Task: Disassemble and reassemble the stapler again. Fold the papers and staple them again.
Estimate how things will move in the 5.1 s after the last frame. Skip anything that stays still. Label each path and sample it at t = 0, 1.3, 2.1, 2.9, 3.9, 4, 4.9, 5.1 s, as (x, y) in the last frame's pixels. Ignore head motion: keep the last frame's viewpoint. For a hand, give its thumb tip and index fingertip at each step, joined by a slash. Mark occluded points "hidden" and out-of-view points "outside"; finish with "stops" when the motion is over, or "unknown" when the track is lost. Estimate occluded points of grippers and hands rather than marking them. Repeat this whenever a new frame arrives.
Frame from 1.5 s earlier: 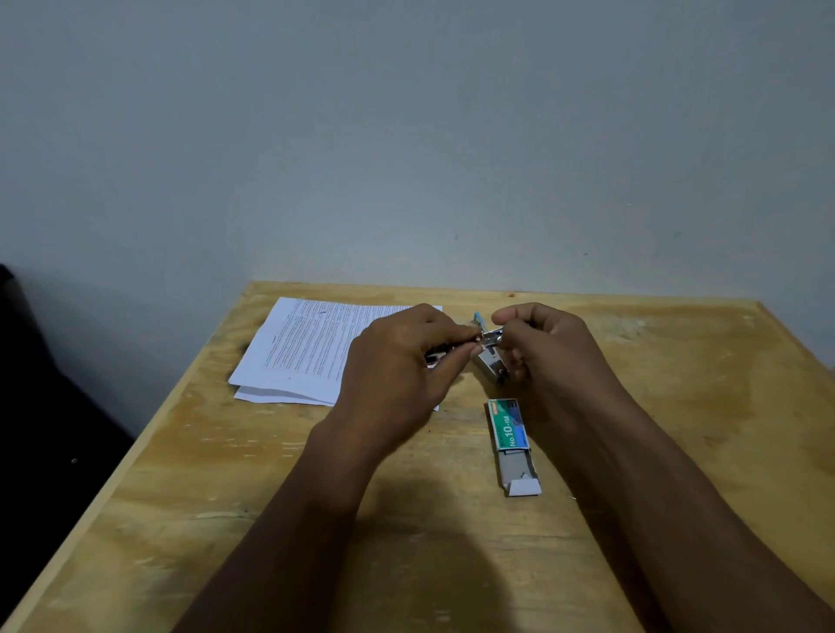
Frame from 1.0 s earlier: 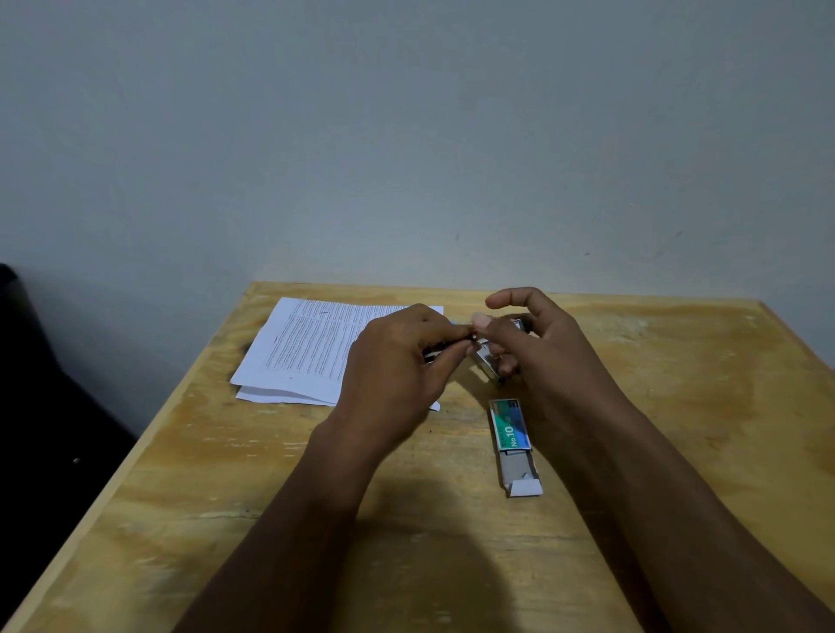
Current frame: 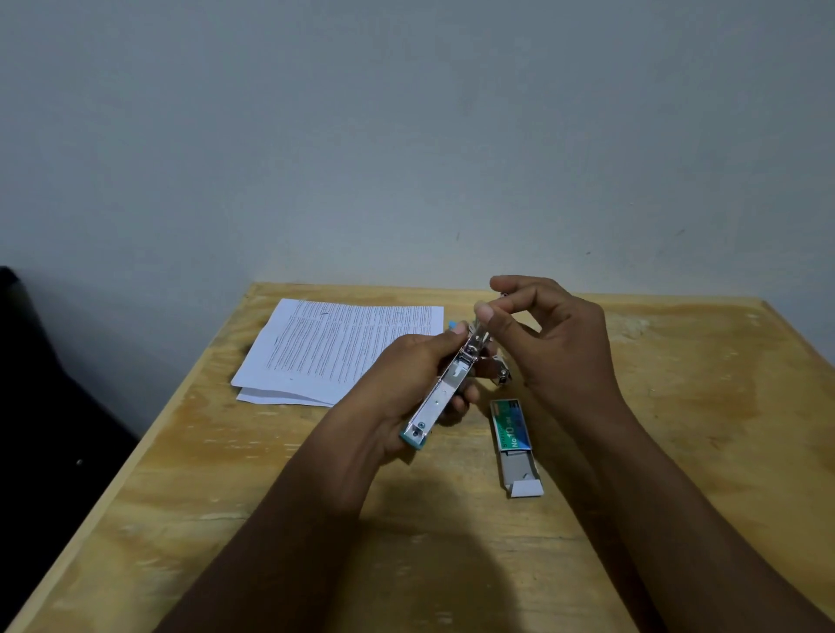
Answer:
green and silver stapler: (453, 376) (462, 355) (466, 304) (558, 335) (506, 309) (514, 303) (569, 304) (574, 301)
stack of printed papers: (333, 350) (333, 350) (333, 350) (370, 358) (444, 326) (455, 331) (453, 333) (444, 345)
left hand: (468, 324)/(491, 358) (471, 311)/(486, 338) (439, 284)/(437, 313) (356, 329)/(291, 315) (410, 286)/(419, 263) (428, 287)/(431, 265) (392, 307)/(406, 292) (396, 309)/(406, 313)
right hand: (486, 306)/(488, 313) (520, 284)/(514, 272) (495, 281)/(484, 291) (556, 268)/(535, 303) (467, 312)/(480, 248) (482, 309)/(485, 271) (529, 313)/(514, 309) (537, 307)/(517, 303)

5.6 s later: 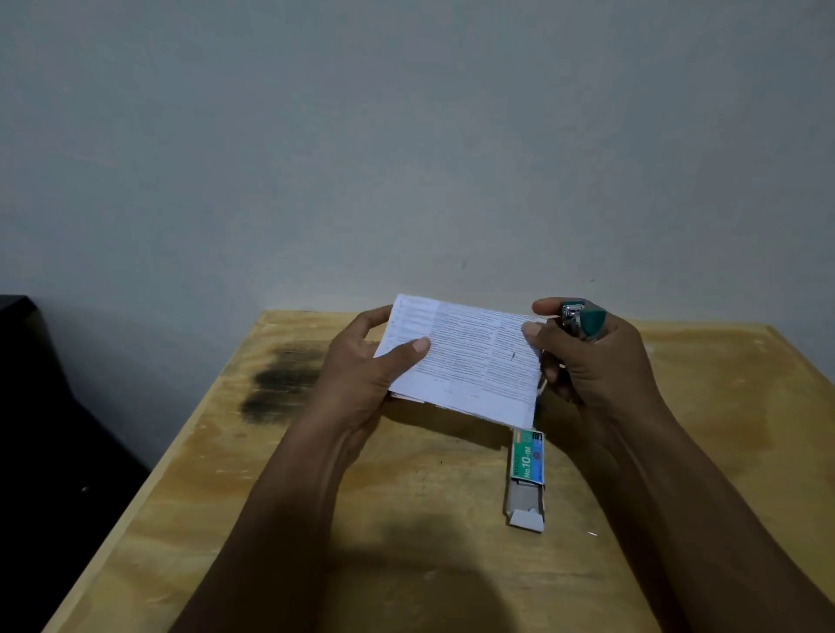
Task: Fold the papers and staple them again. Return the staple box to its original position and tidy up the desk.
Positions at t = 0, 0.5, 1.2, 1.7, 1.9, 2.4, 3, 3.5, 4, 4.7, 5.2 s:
green and silver stapler: (578, 325) (563, 330) (584, 326) (537, 340) (508, 384) (501, 389) (579, 328) (590, 339) (586, 330) (584, 340) (568, 343)
blue and silver stapler: (534, 382) (534, 382) (534, 382) (534, 382) (534, 382) (534, 382) (534, 382) (534, 382) (528, 368) (491, 354) (491, 354)
stack of printed papers: (463, 359) (468, 353) (493, 303) (450, 306) (430, 296) (465, 310) (390, 339) (425, 359) (429, 359) (409, 346) (417, 358)
left hand: (433, 344)/(408, 315) (440, 342)/(422, 309) (464, 344)/(460, 338) (454, 337)/(429, 307) (430, 331)/(413, 310) (448, 334)/(438, 313) (378, 341)/(325, 292) (413, 371)/(411, 353) (418, 375)/(420, 350) (423, 368)/(410, 344) (432, 371)/(416, 337)
right hand: (534, 326)/(536, 312) (520, 332)/(521, 345) (537, 307)/(537, 324) (496, 326)/(491, 345) (490, 331)/(471, 360) (471, 343)/(462, 341) (564, 332)/(572, 303) (591, 346)/(597, 329) (505, 361)/(534, 351) (583, 355)/(589, 338) (560, 388)/(558, 377)

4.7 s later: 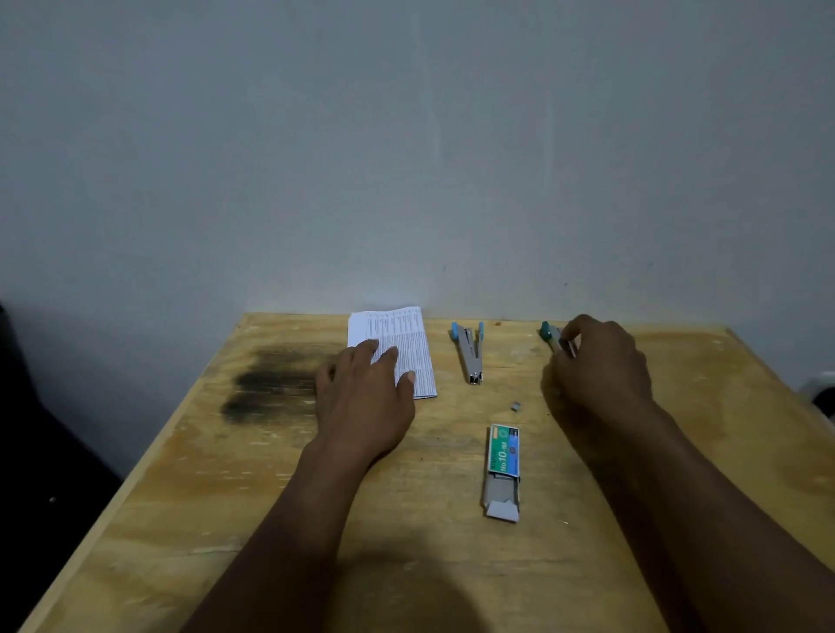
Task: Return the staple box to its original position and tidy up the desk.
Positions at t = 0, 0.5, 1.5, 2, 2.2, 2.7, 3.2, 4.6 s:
green and blue staple box: (504, 458) (504, 458) (497, 437) (494, 435) stops
left hand: (406, 369)/(393, 345) (413, 371)/(399, 339) (488, 449)/(482, 407) (491, 443)/(485, 403) (492, 446)/(485, 404) (470, 395)/(456, 368) (434, 389)/(426, 371) (411, 369)/(391, 350)
right hand: (558, 355)/(564, 338) (535, 385)/(534, 375) (531, 456)/(533, 410) (526, 453)/(519, 429) (525, 451)/(519, 418) (505, 450)/(502, 410) (518, 418)/(518, 387) (552, 355)/(550, 328)

